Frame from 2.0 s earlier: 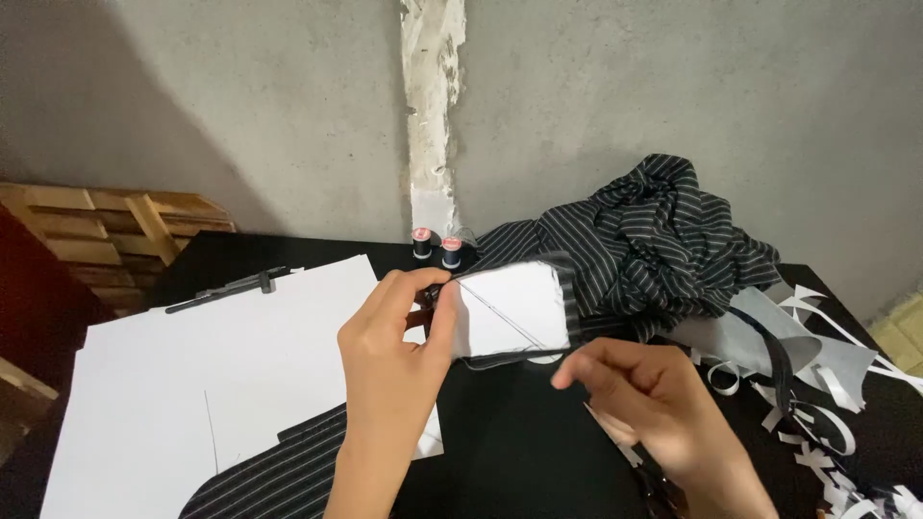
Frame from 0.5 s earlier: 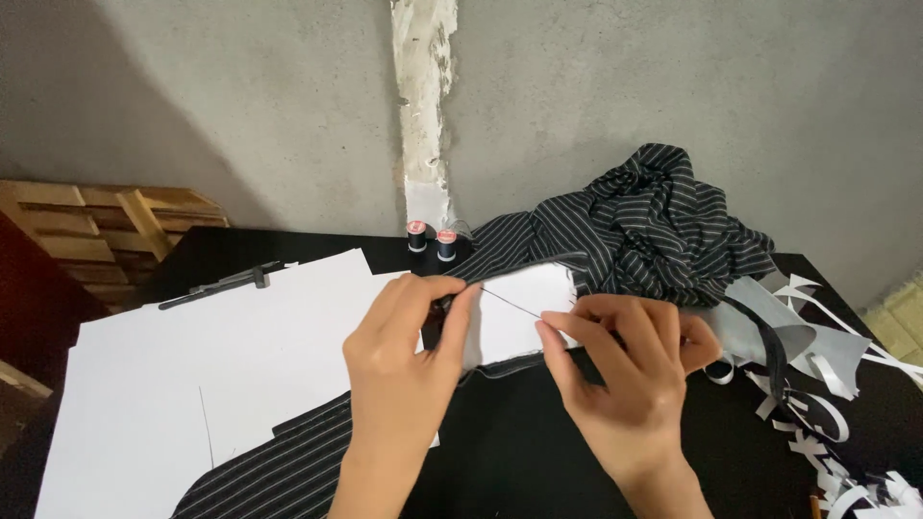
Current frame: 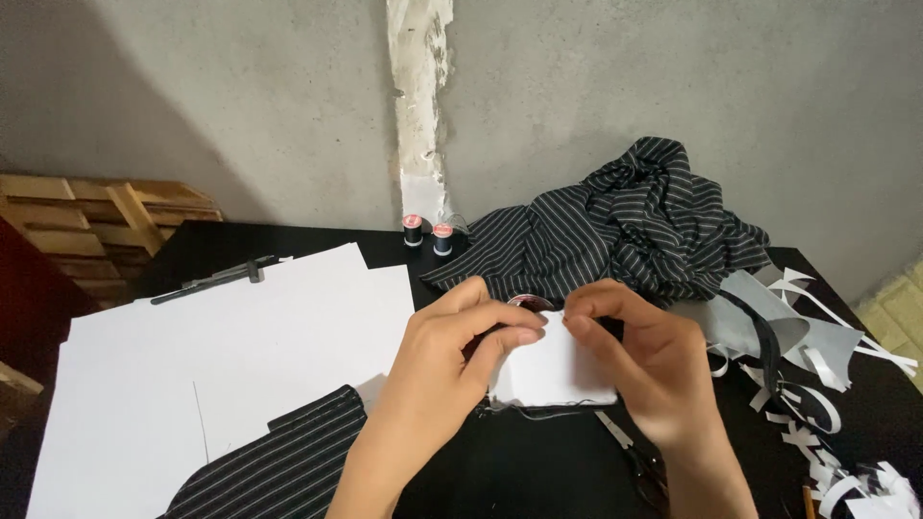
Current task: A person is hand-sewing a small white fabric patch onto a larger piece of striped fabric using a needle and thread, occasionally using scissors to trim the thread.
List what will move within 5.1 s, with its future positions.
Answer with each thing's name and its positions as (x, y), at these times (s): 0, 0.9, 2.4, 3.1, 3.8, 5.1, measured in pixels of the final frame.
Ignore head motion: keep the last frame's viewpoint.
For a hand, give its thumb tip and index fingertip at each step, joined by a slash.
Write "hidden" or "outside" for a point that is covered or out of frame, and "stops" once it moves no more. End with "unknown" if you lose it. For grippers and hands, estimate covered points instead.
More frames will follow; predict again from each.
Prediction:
small white patch with striped fabric edging: (548, 363) (535, 358) (543, 351) (539, 357) (535, 354) (519, 351)
left hand: (521, 326)/(543, 328) (521, 317)/(525, 322) (518, 318)/(520, 327) (522, 318)/(522, 329) (519, 322)/(524, 329) (502, 309)/(509, 322)
right hand: (577, 321)/(566, 332) (555, 318)/(544, 330) (542, 334)/(545, 332) (535, 334)/(534, 336) (582, 329)/(577, 337) (691, 371)/(684, 369)

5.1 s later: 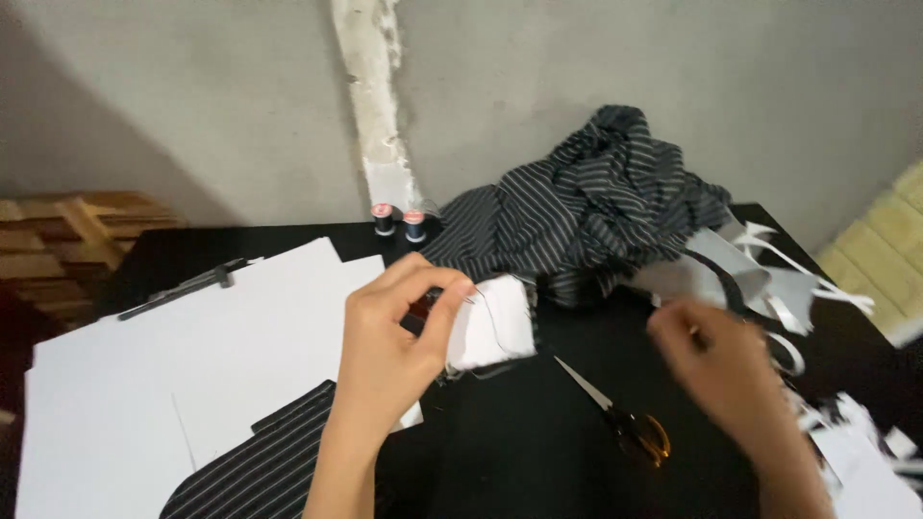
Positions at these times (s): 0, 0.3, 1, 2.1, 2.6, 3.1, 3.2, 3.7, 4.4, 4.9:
small white patch with striped fabric edging: (486, 323) (492, 327) (516, 348) (539, 380) (544, 390) (557, 406) (558, 400) (559, 413) (548, 420) (550, 402)
scissors with black and orange handles: (611, 409) (625, 429) (557, 474) (621, 412) (677, 435) stops
left hand: (465, 283)/(474, 296) (478, 288)/(483, 299) (518, 317)/(512, 323) (539, 342)/(541, 353) (543, 348)/(545, 360) (556, 358)/(558, 376) (560, 359)/(561, 380) (565, 372)/(561, 386) (556, 378)/(555, 394) (558, 366)/(551, 379)
right hand: (658, 327)/(652, 325) (648, 472)/(653, 454) outside (588, 435)/(594, 480) (646, 417)/(644, 395) (586, 376)/(574, 390) (598, 368)/(585, 386) (626, 374)/(621, 413) (582, 360)/(576, 366) (579, 399)/(604, 405)

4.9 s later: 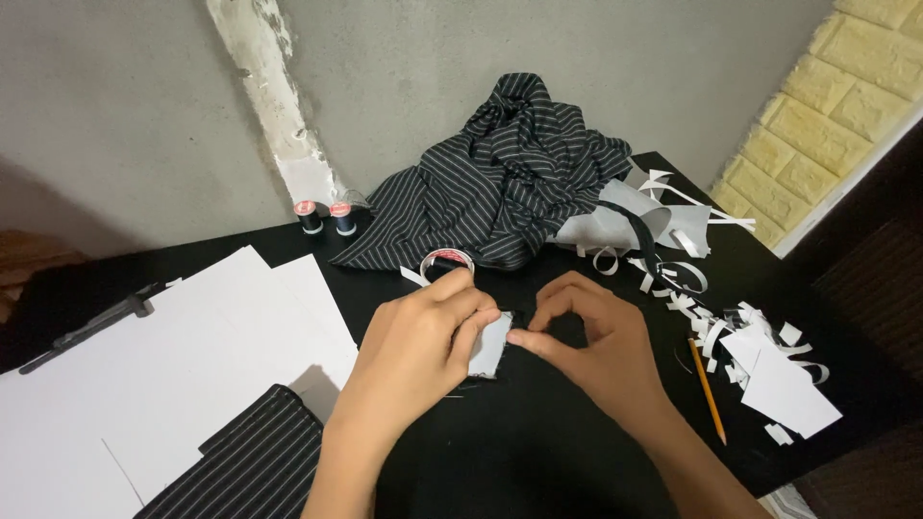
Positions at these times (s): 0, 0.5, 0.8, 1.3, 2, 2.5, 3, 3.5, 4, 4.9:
small white patch with striped fabric edging: (487, 345) (481, 306) (458, 291) (469, 308) (438, 442) (448, 385) (440, 336) (410, 311) (421, 305) (426, 379)
sewing needle with dark thread: (545, 329) hidden hidden hidden hidden hidden hidden (676, 210) (602, 237) (451, 292)
left hand: (489, 311)/(486, 325) (470, 284)/(474, 289) (431, 262)/(443, 274) (418, 262)/(432, 271) (442, 360)/(452, 337) (441, 333)/(456, 309) (425, 281)/(429, 264) (394, 263)/(396, 249) (383, 257)/(379, 242) (417, 306)/(416, 299)
right hand: (511, 337)/(534, 337) (522, 353)/(529, 333) (499, 465)/(497, 396) unknown

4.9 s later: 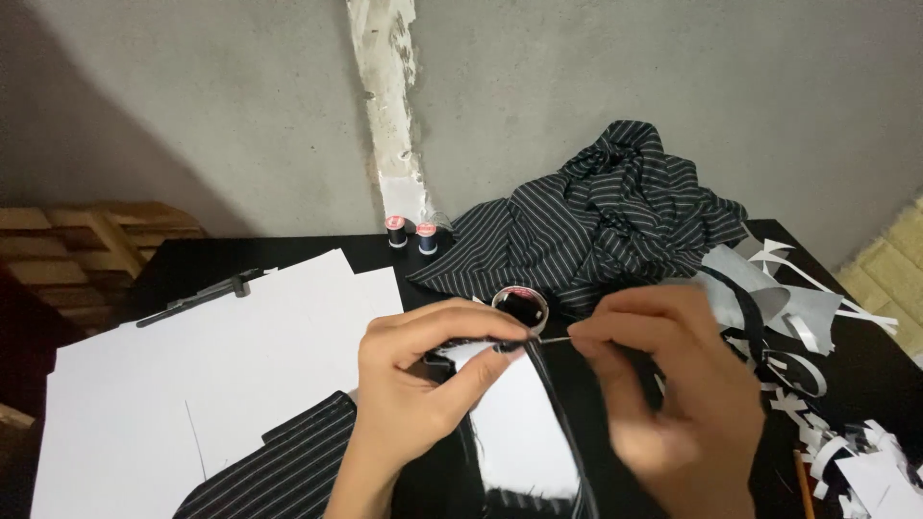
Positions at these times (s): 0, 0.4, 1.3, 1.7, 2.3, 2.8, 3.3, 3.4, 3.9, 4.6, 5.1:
small white patch with striped fabric edging: (516, 425) (512, 434) (504, 446) (480, 452) (489, 455) (495, 455) (492, 445) (488, 439) (479, 329) (498, 351) (479, 318)
sewing needle with dark thread: (555, 339) (564, 355) (563, 367) (559, 386) (556, 378) (557, 367) (552, 362) (548, 363) (462, 261) (506, 304) hidden
left hand: (518, 346)/(520, 340) (540, 364)/(549, 362) (541, 370)/(551, 368) (547, 389)/(552, 385) (543, 382)/(549, 371) (539, 385)/(539, 374) (536, 380)/(540, 365) (531, 372)/(537, 358) (455, 286)/(462, 277) (493, 306)/(500, 291) (442, 277)/(444, 270)
right hand: (587, 324)/(583, 333) (604, 316)/(577, 341) (626, 325)/(575, 354) (593, 339)/(573, 383) (590, 341)/(571, 380) (564, 353)/(560, 360) (561, 330)/(563, 359) (558, 332)/(556, 362) (510, 324)/(521, 339) (513, 332)/(522, 336) (740, 239)/(745, 251)

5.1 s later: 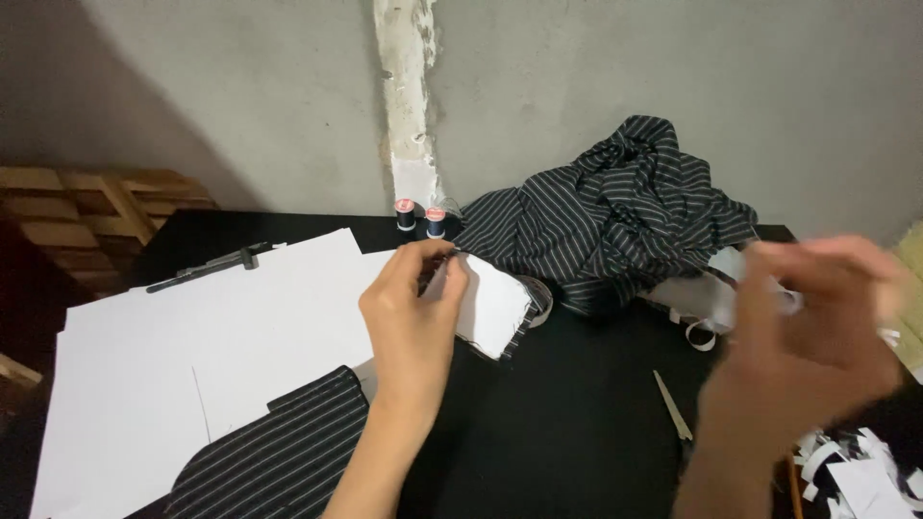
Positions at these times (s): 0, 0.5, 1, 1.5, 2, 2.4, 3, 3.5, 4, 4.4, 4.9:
small white patch with striped fabric edging: (486, 304) (466, 284) (488, 287) (510, 295) (525, 311) (570, 319) (558, 291) (522, 288) (554, 318) (565, 318) (526, 293)
sewing needle with dark thread: hidden hidden hidden (499, 307) (517, 315) (513, 314) (507, 312) (503, 311) hidden hidden hidden
left hand: (452, 261)/(455, 254) (421, 252)/(423, 242) (418, 258)/(430, 237) (471, 283)/(476, 287) (500, 309)/(498, 311) (520, 374)/(537, 330) (536, 329)/(525, 302) (499, 306)/(485, 289) (534, 337)/(531, 307) (550, 342)/(545, 314) (510, 299)/(506, 284)
right hand: (753, 240)/(758, 251) (895, 287)/(893, 305) (661, 319)/(629, 299) (517, 316)/(515, 317) (535, 318)/(537, 327) (590, 335)/(567, 339) (549, 307)/(540, 307) (516, 321)/(509, 309) (600, 319)/(572, 318) (610, 338)/(572, 317) (530, 296)/(527, 279)

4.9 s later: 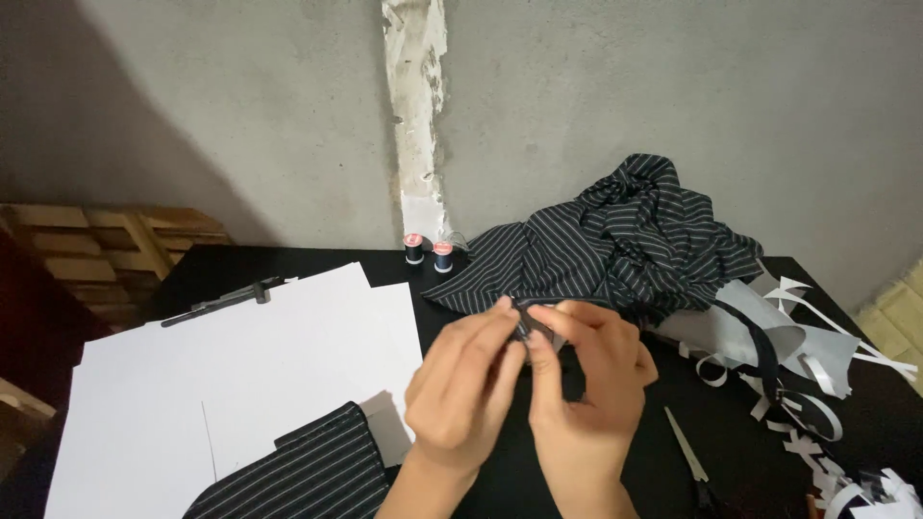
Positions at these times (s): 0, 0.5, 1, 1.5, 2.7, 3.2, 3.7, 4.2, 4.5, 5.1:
small white patch with striped fabric edging: (534, 329) (537, 351) (548, 342) (536, 337) (419, 417) (461, 465) (471, 468) (471, 470) (460, 480) (469, 479)
sewing needle with dark thread: hidden hidden hidden (530, 327) hidden hidden (549, 405) (548, 413) (541, 430) (539, 425)
left hand: (518, 335)/(514, 320) (528, 347)/(526, 329) (531, 348)/(527, 325) (507, 335)/(506, 324) (445, 358)/(457, 362) (515, 402)/(518, 393) (527, 413)/(535, 412) (529, 416)/(537, 415) (531, 432)/(535, 429) (530, 424)/(531, 410)
right hand: (538, 331)/(534, 315) (547, 338)/(543, 336) (547, 332)/(542, 331) (540, 332)/(545, 340) outside (748, 303)/(756, 295) (596, 366)/(555, 386) (606, 370)/(553, 399) (578, 387)/(553, 422) (568, 385)/(562, 422)

